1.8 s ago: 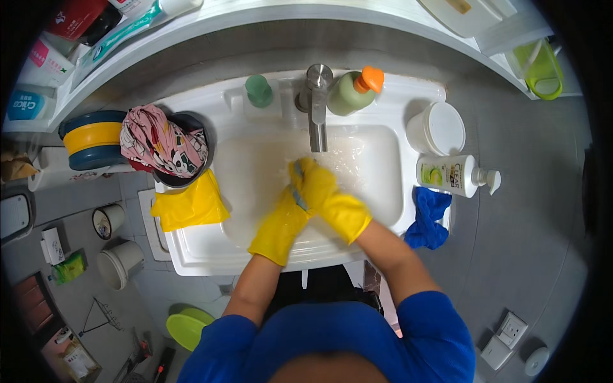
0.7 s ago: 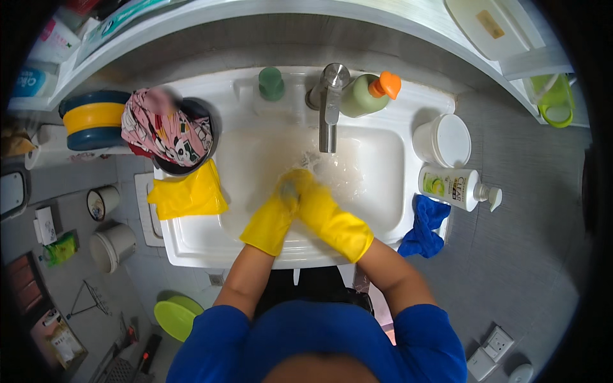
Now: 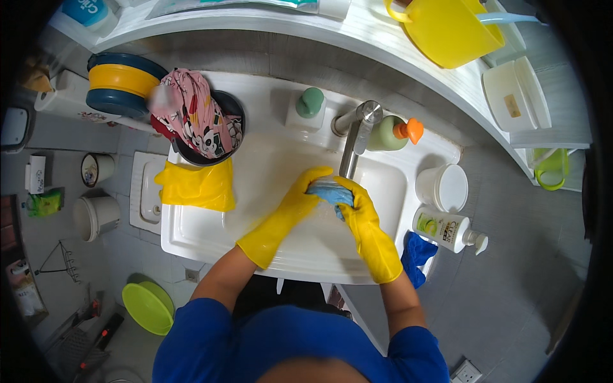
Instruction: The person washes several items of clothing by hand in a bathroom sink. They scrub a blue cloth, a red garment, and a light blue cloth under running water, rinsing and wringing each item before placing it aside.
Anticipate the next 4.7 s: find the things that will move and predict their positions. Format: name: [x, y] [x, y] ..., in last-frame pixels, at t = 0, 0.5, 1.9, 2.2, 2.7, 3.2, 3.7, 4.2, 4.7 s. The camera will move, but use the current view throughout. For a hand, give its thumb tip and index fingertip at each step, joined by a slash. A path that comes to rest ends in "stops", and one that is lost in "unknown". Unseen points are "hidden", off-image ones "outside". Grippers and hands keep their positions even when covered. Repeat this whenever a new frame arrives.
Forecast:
light blue cloth: [331, 193] [319, 200] [312, 216] [310, 209] [236, 167] [181, 135] [198, 118] [186, 121] [186, 121]
left hand: [323, 198]/[328, 171] [298, 178]/[300, 172] [290, 180]/[323, 165] [301, 154]/[310, 185] [307, 170]/[307, 182] [190, 127]/[159, 103] [229, 118]/[207, 91] [163, 142]/[161, 127] [182, 192]/[192, 182]
right hand: [338, 204]/[336, 183] [316, 199]/[303, 201] [327, 220]/[322, 239] [334, 191]/[340, 225] [295, 207]/[302, 202] [288, 191]/[285, 186] [292, 211]/[288, 210] [296, 214]/[298, 207] [335, 236]/[335, 229]

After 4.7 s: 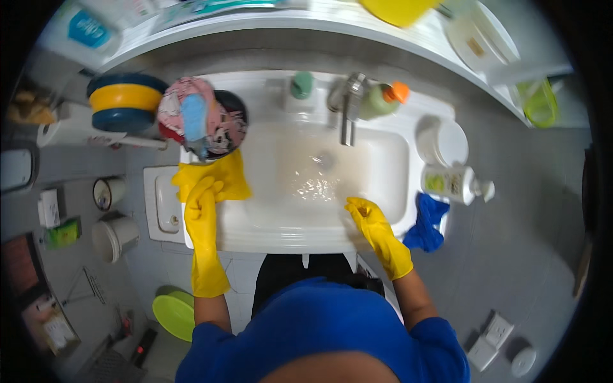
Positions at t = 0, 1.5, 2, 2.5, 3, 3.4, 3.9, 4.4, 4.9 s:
dark blue cloth: [426, 223] [346, 185] [350, 191] [353, 177] [340, 152] [318, 167] [324, 158] [331, 162] [324, 170]
left hand: [197, 190]/[204, 179] [328, 163]/[337, 165] [340, 175]/[344, 162] [320, 161]/[324, 159] [292, 139]/[301, 130] [307, 197]/[306, 195] [298, 179]/[302, 172] [271, 158]/[287, 146] [264, 184]/[279, 174]
right hand: [348, 207]/[347, 201] [385, 181]/[391, 160] [368, 181]/[356, 173] [392, 152]/[386, 160] [393, 159]/[386, 146] [336, 192]/[333, 189] [332, 182]/[328, 176] [374, 169]/[374, 162] [351, 202]/[352, 192]

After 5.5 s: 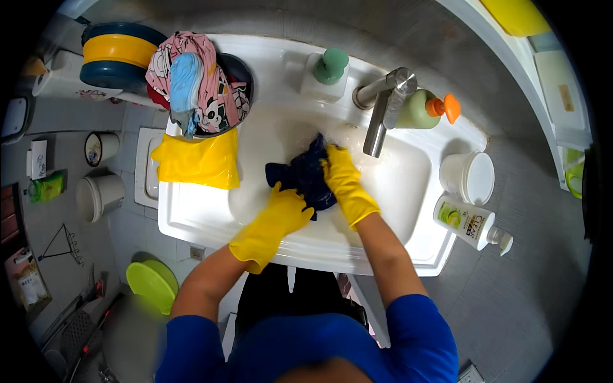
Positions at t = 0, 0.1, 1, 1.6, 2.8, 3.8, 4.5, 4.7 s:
dark blue cloth: [305, 176] [307, 177] [303, 196] [300, 194] [308, 179] [317, 183] [316, 177] [303, 179]
left hand: [312, 216]/[305, 202] [306, 215]/[298, 205] [293, 205]/[290, 199] [291, 205]/[288, 201] [277, 201]/[277, 190] [326, 165]/[335, 174] [294, 206]/[294, 190] [245, 222]/[252, 210]
right hand: [324, 155]/[332, 142] [330, 160]/[332, 149] [309, 175]/[312, 173] [302, 196]/[305, 194] [327, 152]/[336, 147] [294, 204]/[304, 184] [320, 181]/[335, 161] [309, 182]/[315, 161]

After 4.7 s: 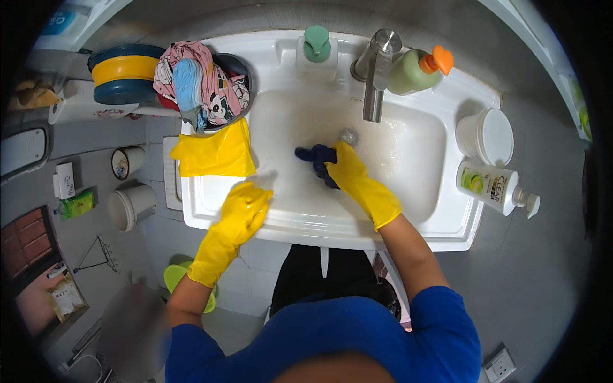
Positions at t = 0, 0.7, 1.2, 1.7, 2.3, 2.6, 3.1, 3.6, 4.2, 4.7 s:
dark blue cloth: [321, 161] [271, 167] [369, 195] [341, 164] [376, 199] [416, 162] [401, 174] [389, 159] [367, 111] [307, 115]
left hand: [266, 207]/[271, 194] [229, 181]/[217, 160] stops
right hand: [327, 162]/[330, 142] [255, 186]/[256, 168] [363, 196]/[365, 180] [347, 175]/[345, 153] [370, 209]/[374, 201] [413, 168]/[416, 166] [398, 183]/[399, 177] [403, 146]/[410, 152] [363, 102]/[368, 105] [304, 126]/[318, 110]

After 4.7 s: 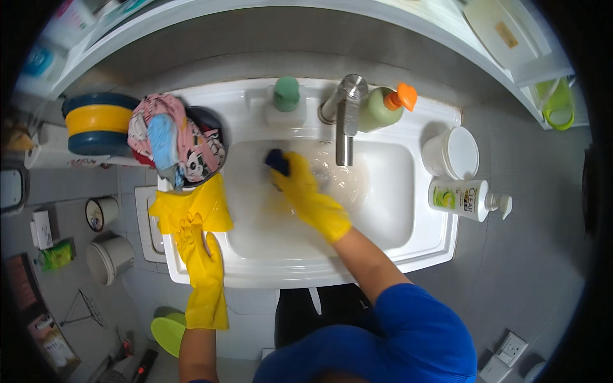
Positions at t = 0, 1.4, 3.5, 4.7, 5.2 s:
dark blue cloth: [278, 162] [281, 194] [330, 155] [346, 199] [324, 193]
left hand: [209, 236]/[197, 217] [212, 236]/[198, 219] [208, 235]/[197, 216] [321, 213]/[313, 181] [287, 205]/[290, 195]
right hand: [276, 173]/[288, 155] [281, 196]/[273, 183] [334, 160]/[332, 152] [354, 188]/[351, 178] [361, 181]/[358, 182]

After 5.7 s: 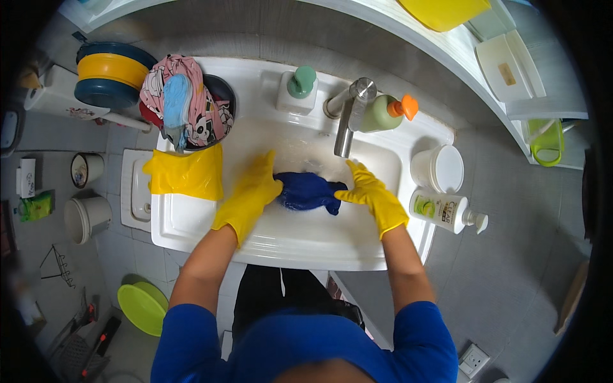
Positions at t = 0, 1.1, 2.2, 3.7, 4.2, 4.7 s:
dark blue cloth: [308, 191] [291, 187] [293, 186] [308, 192] [309, 188] [280, 173]
left hand: [274, 183]/[273, 155] [291, 177]/[294, 178] [311, 182]/[311, 178] [287, 199]/[286, 175] [313, 163]/[324, 161] [291, 177]/[283, 174]
right hand: [336, 193]/[347, 160] [295, 177]/[297, 174] [293, 184]/[296, 174] [315, 189]/[291, 189] [329, 182]/[292, 194] [275, 203]/[280, 204]

